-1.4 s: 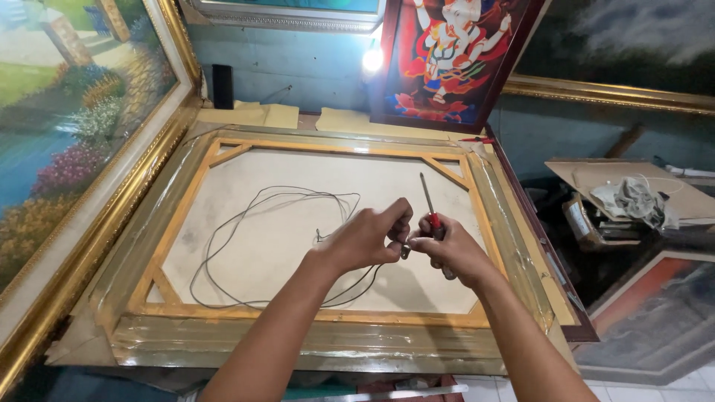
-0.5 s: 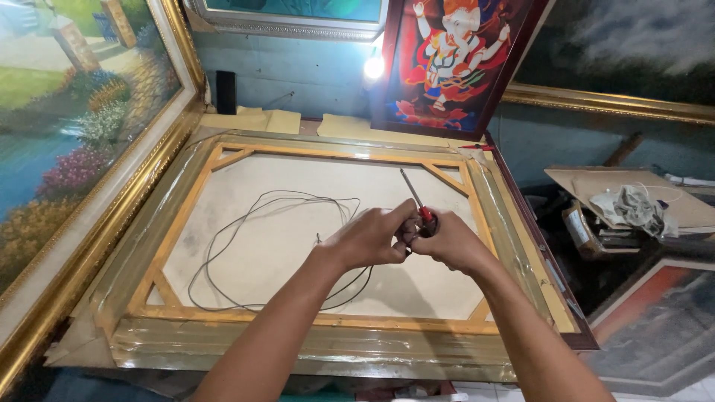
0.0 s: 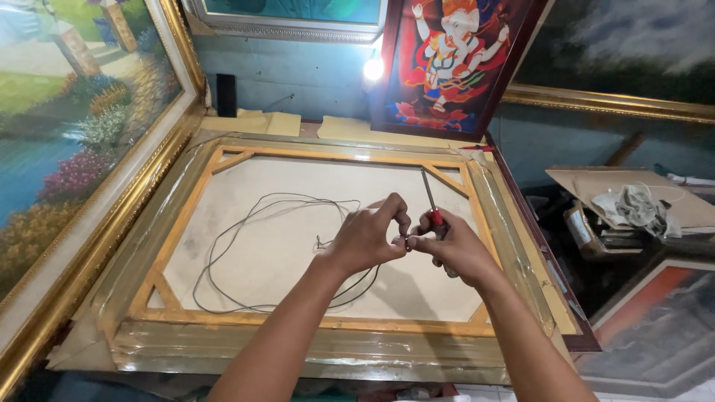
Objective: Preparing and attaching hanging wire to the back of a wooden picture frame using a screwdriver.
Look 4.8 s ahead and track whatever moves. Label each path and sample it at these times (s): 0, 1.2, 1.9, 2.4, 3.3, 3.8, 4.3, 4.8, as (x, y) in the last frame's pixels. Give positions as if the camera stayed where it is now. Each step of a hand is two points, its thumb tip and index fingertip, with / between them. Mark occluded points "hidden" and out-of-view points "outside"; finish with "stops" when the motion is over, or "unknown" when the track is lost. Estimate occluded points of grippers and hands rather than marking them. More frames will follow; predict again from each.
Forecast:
red-collared screwdriver: (437, 220) (448, 226) (449, 227) (446, 231) (446, 226) (442, 230) (442, 235) (438, 227)
small metal hanger ring: (407, 245) (410, 234) (414, 235) (416, 232) (411, 226) stops
left hand: (400, 243)/(400, 223) (402, 236)/(397, 217) (403, 235)/(389, 219) (408, 235)/(386, 215) (401, 223)/(383, 204) (401, 230)/(381, 205) stops
right hand: (413, 241)/(425, 231) (414, 239)/(425, 226) (420, 239)/(430, 229) (426, 239)/(437, 232) (412, 234)/(415, 218) (406, 236)/(407, 222) (406, 234)/(408, 221) (411, 234)/(424, 232)

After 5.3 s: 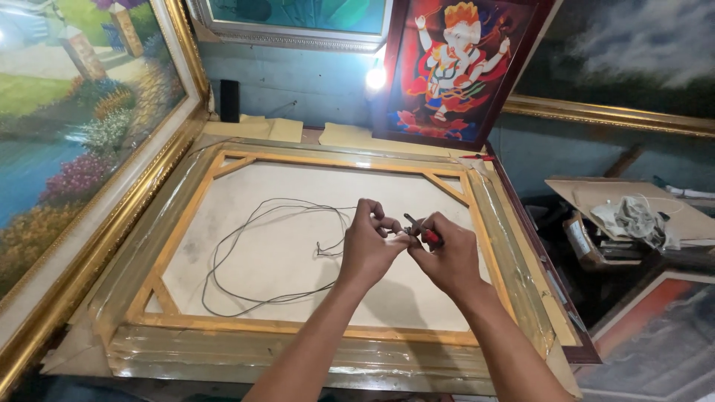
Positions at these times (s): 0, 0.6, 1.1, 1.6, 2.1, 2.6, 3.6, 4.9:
left hand: (402, 239)/(383, 218) (405, 235)/(385, 212) (401, 239)/(387, 214) (402, 238)/(391, 219) (406, 232)/(394, 215) (407, 230)/(388, 216) (413, 229)/(388, 210) (405, 228)/(392, 205)
right hand: (410, 238)/(422, 241) (414, 238)/(425, 234) (416, 239)/(425, 237) (415, 243)/(426, 232) (417, 237)/(432, 231) (419, 237)/(433, 228) (417, 238)/(413, 224) (418, 236)/(416, 221)

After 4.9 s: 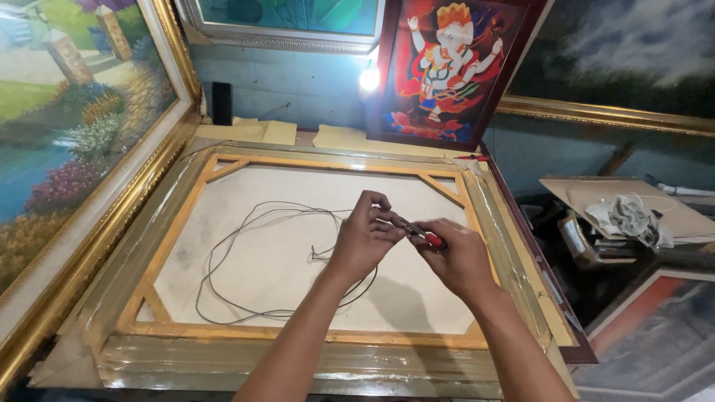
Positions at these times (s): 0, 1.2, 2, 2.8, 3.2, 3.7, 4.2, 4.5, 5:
red-collared screwdriver: (431, 239) (442, 234) (434, 214) (447, 242) (429, 241) (453, 242) (436, 233) (425, 220) (425, 226)
dark hanging wire: (285, 261) (290, 260) (288, 260) (296, 261) (306, 256) (320, 249) (300, 248) (286, 249) (279, 255)
small metal hanger ring: (406, 229) (409, 246) (414, 247) (418, 248) (424, 243) (429, 239) (407, 244) (399, 246) (400, 254)
left hand: (401, 233)/(388, 210) (398, 245)/(411, 219) (409, 250)/(413, 223) (381, 264)/(379, 250) (411, 276)/(407, 264) (415, 247)/(421, 239) (395, 244)/(399, 238) (388, 246)/(391, 230) (394, 255)/(395, 238)
right hand: (415, 241)/(413, 226) (418, 237)/(417, 237) (419, 243)/(425, 232) (441, 252)/(439, 246) (424, 248)/(423, 242) (428, 248)/(428, 240) (411, 239)/(407, 243) (402, 243)/(404, 233) (407, 256)/(417, 245)

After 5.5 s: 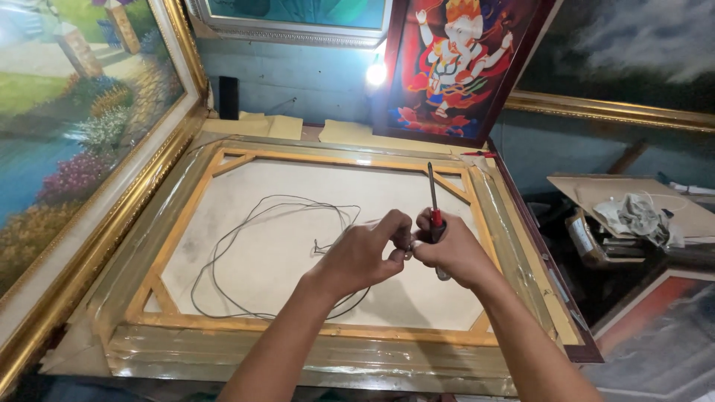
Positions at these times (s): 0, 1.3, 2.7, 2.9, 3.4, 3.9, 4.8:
red-collared screwdriver: (436, 220) (425, 206) (475, 281) (481, 272) (449, 254) (444, 230) (445, 221)
dark hanging wire: (281, 257) (281, 256) (313, 260) (322, 254) (305, 253) (301, 252) (292, 253)
small metal hanger ring: (408, 254) (402, 241) (448, 282) (452, 270) (416, 254) (426, 258) (414, 258)
left hand: (398, 255)/(405, 234) (393, 240)/(404, 213) (440, 287)/(442, 282) (430, 267)/(439, 257) (404, 257)/(408, 251) (414, 252)/(418, 251) (403, 248)/(408, 238)
right hand: (420, 255)/(423, 234) (406, 239)/(412, 216) (455, 285)/(451, 280) (450, 274)/(451, 268) (418, 258)/(418, 255) (427, 258)/(432, 246) (423, 252)/(421, 227)

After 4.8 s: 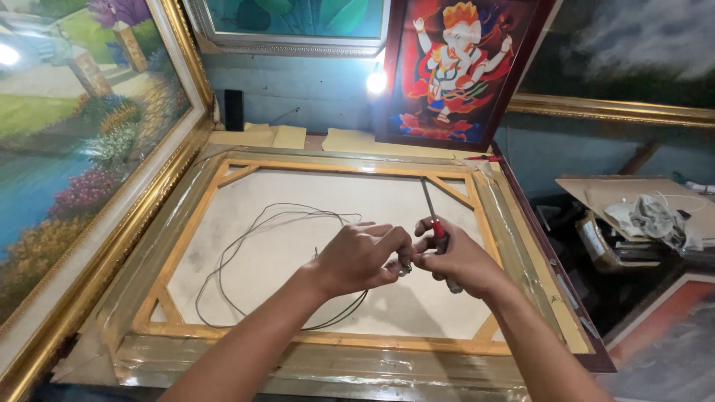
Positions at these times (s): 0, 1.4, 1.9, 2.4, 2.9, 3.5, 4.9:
red-collared screwdriver: (438, 230) (440, 224) (444, 228) (438, 230) (437, 236) (438, 231) (460, 225)
dark hanging wire: (283, 266) (287, 264) (285, 265) (280, 266) (281, 267) (280, 266) (324, 257)
small metal hanger ring: (404, 269) (413, 257) (408, 255) (406, 258) (402, 258) (396, 256) (386, 255)
left hand: (395, 259)/(398, 249) (408, 255)/(408, 240) (398, 247)/(408, 226) (401, 250)/(406, 237) (394, 250)/(406, 231) (385, 253)/(398, 230) (374, 255)/(385, 229)
right hand: (416, 262)/(415, 237) (413, 240)/(427, 224) (415, 243)/(421, 224) (412, 255)/(421, 233) (407, 257)/(407, 226) (400, 251)/(407, 225) (428, 230)/(439, 207)

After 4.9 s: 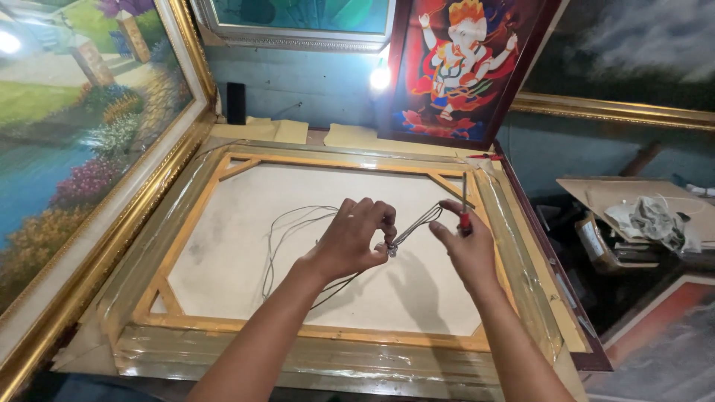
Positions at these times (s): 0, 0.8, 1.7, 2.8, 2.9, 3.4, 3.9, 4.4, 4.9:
red-collared screwdriver: (465, 221) (512, 214) (437, 232) (448, 225) (443, 226) (410, 232) (449, 258) (387, 248) (381, 261)
dark hanging wire: (330, 251) (405, 224) (369, 266) (415, 259) (421, 257) (434, 260) (428, 274) (436, 270) (434, 267)
small metal hanger ring: (391, 250) (363, 236) (362, 241) (362, 246) (367, 255) (369, 243) (360, 239) (374, 250) (376, 248)
left hand: (380, 249)/(391, 224) (355, 235)/(355, 212) (358, 243)/(358, 218) (356, 253)/(348, 226) (362, 261)/(356, 235) (366, 250)/(359, 226) (352, 240)/(335, 227) (372, 252)/(354, 240) (376, 257)/(371, 242)
right hand: (433, 226)/(444, 203) (477, 212)/(486, 206) (409, 239)/(414, 203) (427, 229)/(430, 223) (424, 232)/(425, 227) (386, 236)/(387, 228) (435, 270)/(440, 255) (389, 260)/(395, 247) (380, 256)/(380, 247)

